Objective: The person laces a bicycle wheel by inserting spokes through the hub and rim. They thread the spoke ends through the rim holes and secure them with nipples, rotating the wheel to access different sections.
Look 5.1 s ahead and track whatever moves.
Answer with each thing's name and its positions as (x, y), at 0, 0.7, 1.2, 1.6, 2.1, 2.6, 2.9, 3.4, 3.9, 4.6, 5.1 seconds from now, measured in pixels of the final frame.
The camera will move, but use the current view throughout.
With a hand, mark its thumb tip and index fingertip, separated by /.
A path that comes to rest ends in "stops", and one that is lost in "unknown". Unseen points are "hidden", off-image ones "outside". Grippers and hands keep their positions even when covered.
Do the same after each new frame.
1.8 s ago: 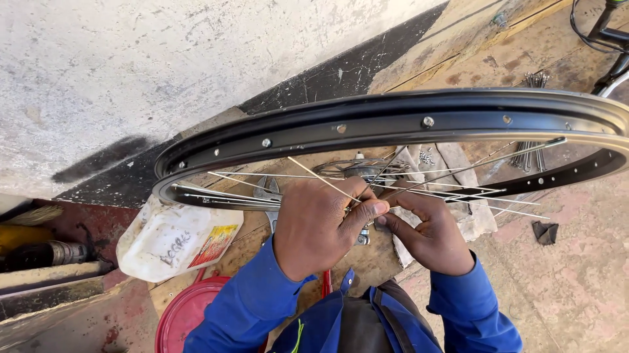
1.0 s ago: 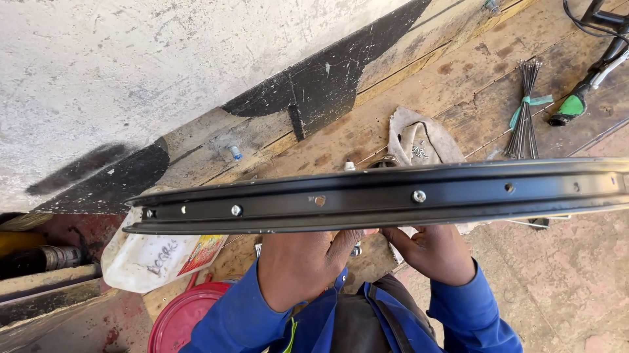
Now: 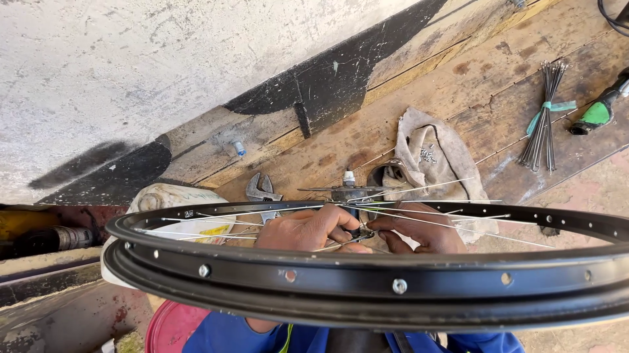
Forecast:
black bicycle wheel with hub and spokes: (364, 245) (368, 211) (368, 180) (361, 177) (356, 176) (356, 176) (357, 177) (356, 177) (352, 173) (353, 170) (354, 167)
left hand: (367, 248)/(351, 228) (350, 225)/(343, 235) (375, 223)/(364, 234) (375, 222)/(358, 232) (373, 221)/(359, 232) (372, 222)/(363, 230) (372, 222)/(358, 227) (372, 215)/(362, 219) (370, 209)/(354, 214) (370, 206)/(358, 211) (369, 204)/(356, 211)
right hand: (383, 232)/(370, 225) (392, 236)/(391, 218) (366, 233)/(361, 224) (370, 230)/(369, 225) (367, 229)/(367, 224) (374, 225)/(374, 219) (374, 227)/(374, 220) (359, 254)/(359, 231) (349, 261)/(350, 226) (358, 256)/(364, 225) (362, 252)/(368, 225)

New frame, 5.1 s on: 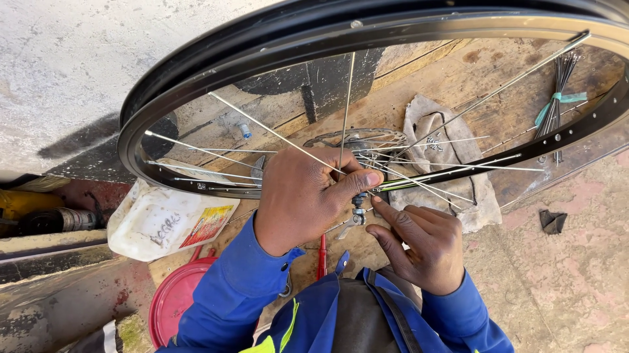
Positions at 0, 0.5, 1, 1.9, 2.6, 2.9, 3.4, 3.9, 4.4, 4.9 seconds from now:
black bicycle wheel with hub and spokes: (364, 137) (363, 135) (363, 138) (362, 136) (363, 138) (362, 137) (362, 133) (363, 134) (360, 140) (353, 145)
left hand: (379, 173)/(364, 183) (378, 173)/(363, 183) (375, 176)/(360, 186) (376, 173)/(358, 185) (377, 176)/(356, 185) (377, 174)/(354, 187) (377, 173)/(351, 185) (378, 174)/(352, 185) (375, 174)/(347, 184) (369, 156)/(346, 180)
right hand: (368, 227)/(374, 199) (372, 223)/(377, 201) (391, 198)/(390, 180) (399, 185)/(391, 182) (398, 187)/(392, 183) (397, 187)/(392, 181) (397, 186)/(393, 179) (386, 198)/(393, 181) (372, 224)/(395, 179) outside/(379, 347)

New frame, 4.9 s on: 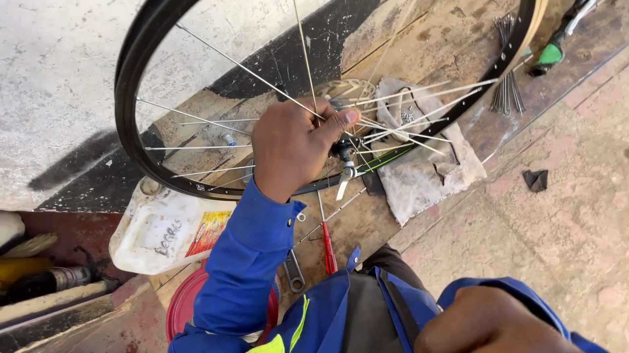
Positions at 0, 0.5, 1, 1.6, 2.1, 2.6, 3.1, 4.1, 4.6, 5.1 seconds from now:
right hand: (394, 301)/(394, 242) (376, 274)/(369, 252) unknown

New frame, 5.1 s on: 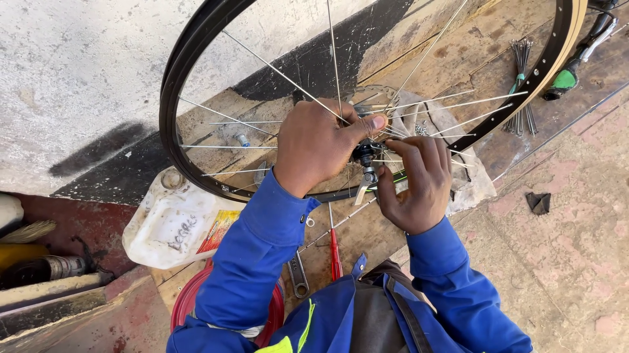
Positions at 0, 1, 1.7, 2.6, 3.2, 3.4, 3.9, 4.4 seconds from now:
black bicycle wheel with hub and spokes: (366, 106) (367, 110) (369, 109) (367, 108) (370, 111) (373, 115) (368, 115) (388, 80)
left hand: (378, 113)/(358, 137) (384, 118)/(363, 139) (385, 117)/(364, 139) (382, 114)/(363, 138) (384, 118)/(365, 143) (386, 121)/(370, 140) (389, 120)/(370, 133) (420, 87)/(396, 106)
right hand: (385, 163)/(384, 144) (375, 173)/(370, 155) (366, 175)/(364, 155) (355, 178)/(355, 167) (359, 191)/(354, 186) (357, 219)/(352, 218) (434, 188)/(438, 178) (442, 123)/(454, 111)

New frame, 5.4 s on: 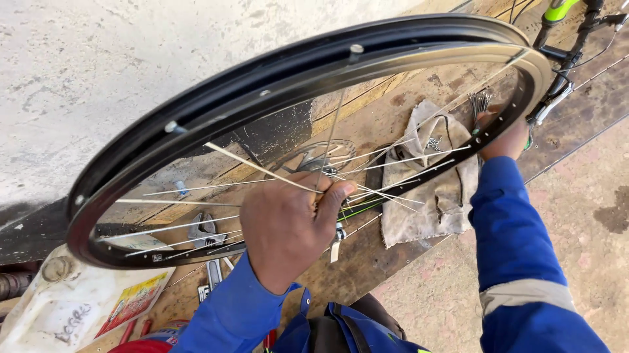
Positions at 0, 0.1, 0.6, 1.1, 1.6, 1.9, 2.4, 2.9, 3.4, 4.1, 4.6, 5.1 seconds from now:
black bicycle wheel with hub and spokes: (314, 165) (328, 163) (377, 191) (378, 211) (372, 209) (367, 219) (368, 210) (370, 200) (371, 204) (368, 209) (363, 212) (363, 214)
bundle of spokes with teal tie: (480, 132) (480, 136) (473, 159) stops
left hand: (347, 184)/(332, 207) (358, 184)/(345, 209) (400, 221)/(362, 243) (396, 224)/(368, 239) (384, 237)/(358, 245) (375, 254)/(357, 248) (344, 236)/(356, 224) (338, 232)/(349, 211) (331, 245)/(326, 234) (332, 247)/(331, 243) (327, 247)/(332, 240) (331, 255)/(336, 243)
right hand: (481, 115)/(486, 114) (497, 102)/(494, 105) (598, 227)/(591, 223) (386, 250)/(395, 220) (373, 238)/(377, 227) (372, 240)/(371, 236) (373, 225)/(371, 222) (371, 219)/(374, 221) (382, 221)/(381, 216) (375, 227)/(373, 221) (372, 230)/(370, 223) (372, 231)/(370, 224)

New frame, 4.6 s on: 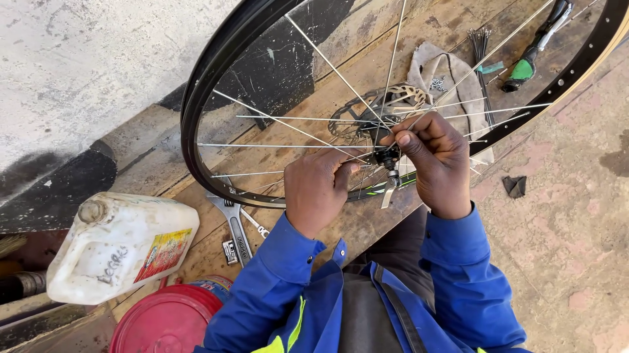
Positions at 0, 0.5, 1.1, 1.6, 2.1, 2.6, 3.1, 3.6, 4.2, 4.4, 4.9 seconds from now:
black bicycle wheel with hub and spokes: (387, 120) (387, 121) (384, 124) (384, 130) (375, 134) (378, 143) (374, 191) (381, 155) (390, 167) (390, 154) (370, 138)
left hand: (354, 164)/(358, 156) (358, 170)/(363, 155) (380, 163)/(376, 149) (386, 167)/(379, 155) (376, 174)/(371, 164) (371, 183)/(366, 177) (369, 197)/(363, 191) (368, 194)/(362, 189) (382, 186)/(374, 182) (381, 189)/(374, 188) (363, 177)/(356, 174)
right hand: (398, 133)/(395, 130) (398, 135)/(395, 132) (390, 146)/(389, 145) (381, 156)/(384, 139) (416, 156)/(413, 148) (405, 174)/(399, 174) (426, 203)/(421, 198) (409, 172)/(406, 179) (421, 184)/(415, 189) (417, 177)/(412, 179) (422, 177)/(423, 176)

